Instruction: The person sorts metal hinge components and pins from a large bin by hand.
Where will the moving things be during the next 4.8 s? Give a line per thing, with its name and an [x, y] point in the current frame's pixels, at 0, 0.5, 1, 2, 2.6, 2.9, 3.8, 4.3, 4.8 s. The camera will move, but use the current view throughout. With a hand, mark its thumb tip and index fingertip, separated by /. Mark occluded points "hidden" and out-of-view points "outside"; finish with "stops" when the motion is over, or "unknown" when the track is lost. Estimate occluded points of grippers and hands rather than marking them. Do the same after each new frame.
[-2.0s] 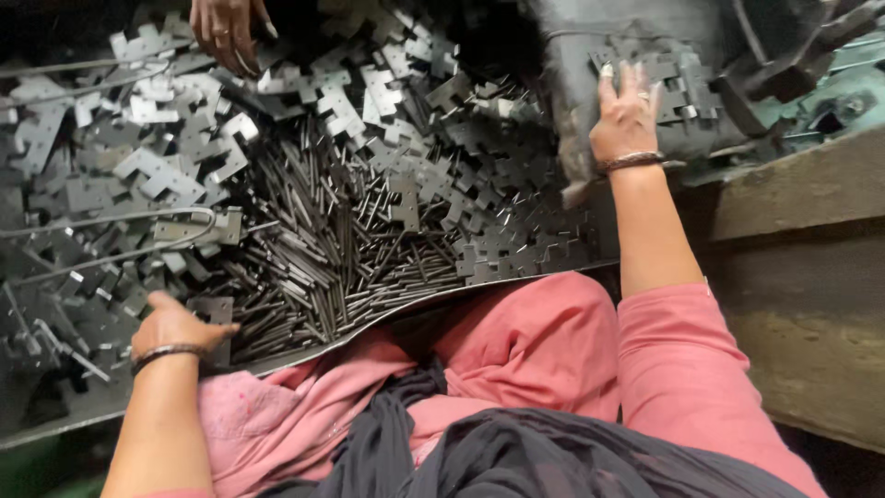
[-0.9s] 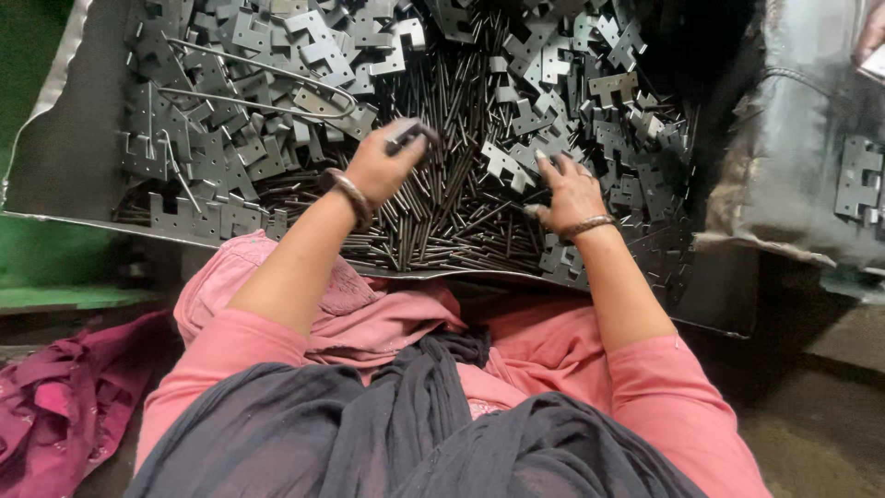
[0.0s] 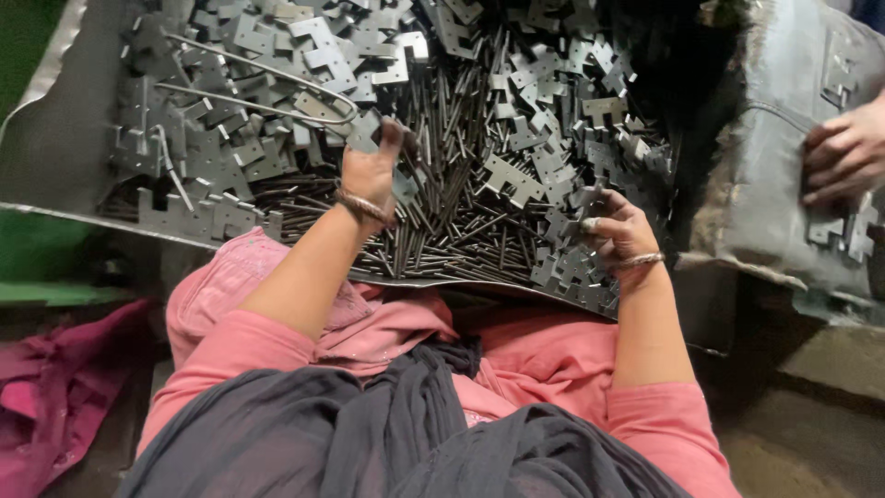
notched steel hinge leaf: [380, 149] [455, 239] [550, 208] [795, 176] stops
notched steel hinge leaf: [578, 221] [464, 238] [555, 212] [804, 178] stops
notched steel hinge leaf: hidden hidden hidden [385, 174] [434, 212] [357, 141] [518, 210] outside [828, 224]
notched steel hinge leaf: [513, 180] [513, 180] [513, 180] [513, 180] [509, 223] [518, 210] [524, 215] outside [828, 224]
notched steel hinge leaf: hidden hidden hidden hidden hidden hidden hidden [392, 180] [338, 166]
left hand: [406, 131]/[409, 133] [442, 181]/[484, 210] [333, 137]/[293, 132] [345, 131]/[374, 154] [415, 219]/[411, 212] [386, 159]/[382, 143] [400, 223]/[393, 186] [391, 213]/[389, 194] [327, 136]/[353, 132]
right hand: [584, 226]/[583, 203] [489, 250]/[470, 221] [559, 227]/[566, 186] [534, 200]/[547, 154] [514, 249]/[522, 206] [530, 227]/[533, 208] [524, 236]/[522, 193] [856, 230]/outside [550, 232]/[555, 202]

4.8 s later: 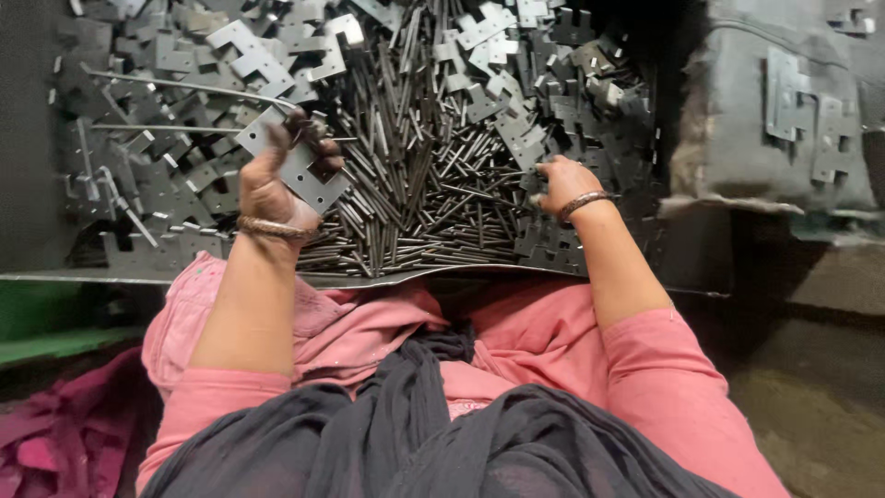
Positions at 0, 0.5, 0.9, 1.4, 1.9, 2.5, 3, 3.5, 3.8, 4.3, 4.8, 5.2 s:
notched steel hinge leaf: [293, 159] [426, 217] [436, 198] [403, 213] [450, 190] [873, 53] [791, 102] [791, 102] [791, 102] [791, 102] hidden hidden
notched steel hinge leaf: hidden [543, 179] [575, 186] [489, 186] [456, 192] [873, 53] [791, 102] [791, 102] [791, 102] [791, 102] hidden hidden
notched steel hinge leaf: hidden hidden hidden hidden hidden hidden [350, 115] [364, 164] [398, 214] [287, 138] [409, 239] [525, 186]
notched steel hinge leaf: hidden hidden hidden hidden hidden hidden hidden [551, 140] [544, 192] [493, 198] [401, 246] [525, 186]
left hand: [275, 129]/[305, 121] [406, 216]/[404, 213] [420, 204]/[428, 194] [417, 178]/[438, 171] [407, 157]/[403, 158] [289, 162]/[248, 138] [305, 140]/[297, 122] [370, 169]/[370, 152] [397, 202]/[402, 201] [322, 121]/[333, 121] [417, 172]/[442, 194] [422, 216]/[423, 186]
right hand: [538, 196]/[540, 164] [545, 211]/[550, 166] [581, 173]/[580, 162] [516, 212]/[489, 214] [476, 213]/[477, 162] [840, 105]/outside [577, 148]/[586, 118] [553, 150]/[565, 133] [562, 197]/[552, 175] [512, 202]/[503, 176] [444, 249]/[422, 207] [540, 202]/[541, 159]

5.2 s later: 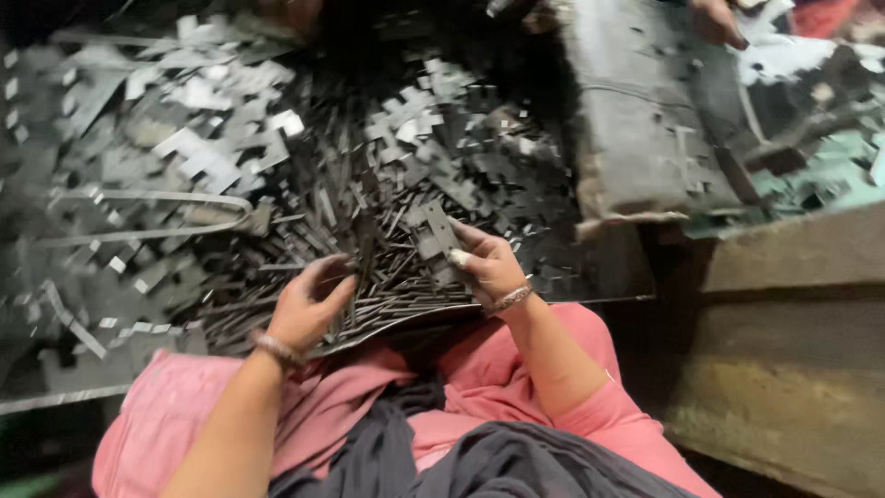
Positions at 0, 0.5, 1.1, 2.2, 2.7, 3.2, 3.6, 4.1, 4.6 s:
notched steel hinge leaf: [440, 242] [643, 134] [637, 156] hidden hidden hidden hidden hidden hidden
notched steel hinge leaf: [440, 242] [643, 134] [637, 156] hidden hidden hidden hidden hidden hidden
left hand: [357, 290]/[352, 263] [396, 309]/[386, 269] [308, 258]/[284, 229] [45, 261]/[10, 264] [60, 249]/[15, 257] [134, 248]/[89, 235] [323, 288]/[308, 252] [335, 297]/[320, 276] [346, 282]/[329, 261]
right hand: [459, 252]/[451, 216] [627, 157]/[625, 120] [405, 342]/[386, 322] [394, 338]/[380, 326] [390, 341]/[380, 331] [391, 315]/[377, 303] [413, 250]/[410, 238] [412, 247]/[407, 233] [424, 236]/[421, 225]

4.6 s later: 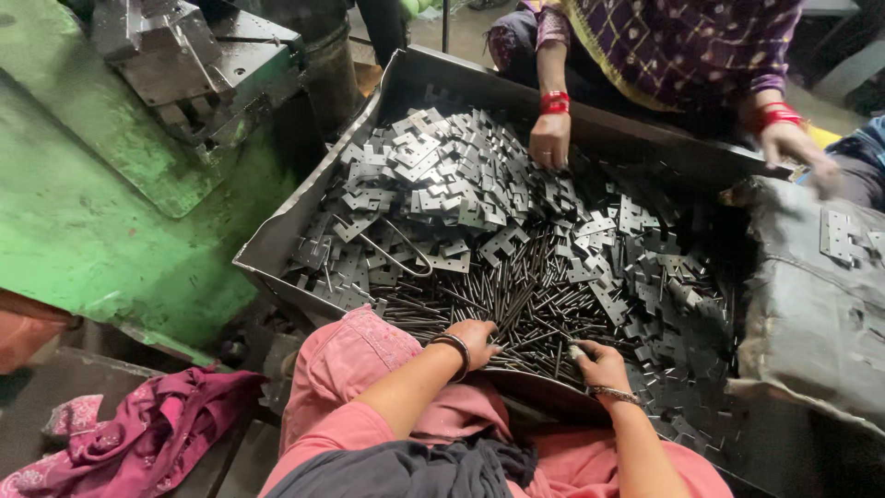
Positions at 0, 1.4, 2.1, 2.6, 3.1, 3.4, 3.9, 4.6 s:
left hand: [500, 350]/[493, 331] [498, 348]/[491, 332] [499, 348]/[492, 331] [497, 347]/[490, 329] [498, 349]/[489, 331] [497, 351]/[488, 332] [492, 352]/[486, 325] [472, 318]/[458, 285]
right hand: [574, 353]/[574, 343] [577, 352]/[575, 344] [577, 352]/[575, 344] [576, 352]/[574, 344] [576, 351]/[574, 341] [576, 349]/[572, 339] [565, 338]/[568, 329] [560, 337]/[561, 328]

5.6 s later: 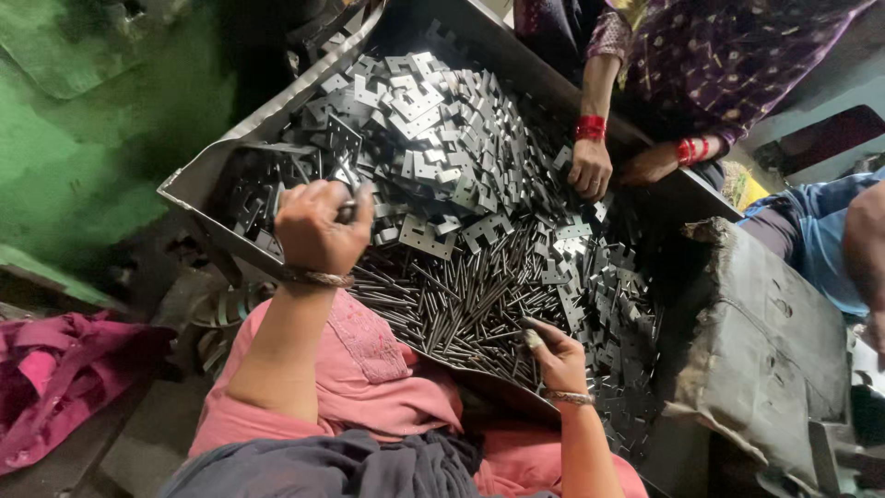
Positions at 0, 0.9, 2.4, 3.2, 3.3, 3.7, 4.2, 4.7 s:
U-shaped metal rod: [343, 173] [476, 171] [412, 216] [663, 344] [660, 340] [586, 314] [572, 293] [550, 298]
left hand: [364, 181]/[341, 208] [429, 256]/[439, 220] [310, 189]/[285, 193] [487, 249]/[491, 222] [485, 249]/[490, 222] [485, 249]/[489, 230] [470, 251]/[471, 235] [470, 248]/[474, 229]
right hand: [530, 336]/[527, 320] [465, 192]/[462, 156] [443, 279]/[447, 219] [637, 355]/[654, 367] [630, 355]/[644, 367] [587, 355]/[618, 339] [576, 293]/[589, 285] [575, 272]/[581, 264]

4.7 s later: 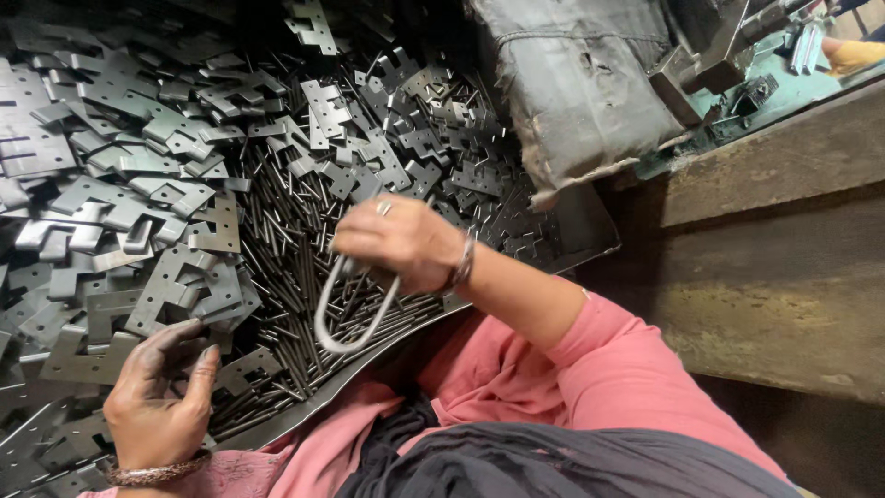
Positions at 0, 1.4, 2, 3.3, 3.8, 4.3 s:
U-shaped metal rod: [355, 297] [488, 175] [433, 100] [88, 195] outside outside
left hand: [211, 351]/[192, 328] [243, 347]/[231, 324] [227, 338]/[215, 315] [270, 337]/[260, 308] [190, 316]/[166, 291] [241, 278]/[206, 249]
right hand: [352, 250]/[348, 236] [485, 191]/[500, 186] [428, 130]/[439, 118] [26, 168]/outside [292, 248]/[248, 214] [380, 257]/[377, 212]

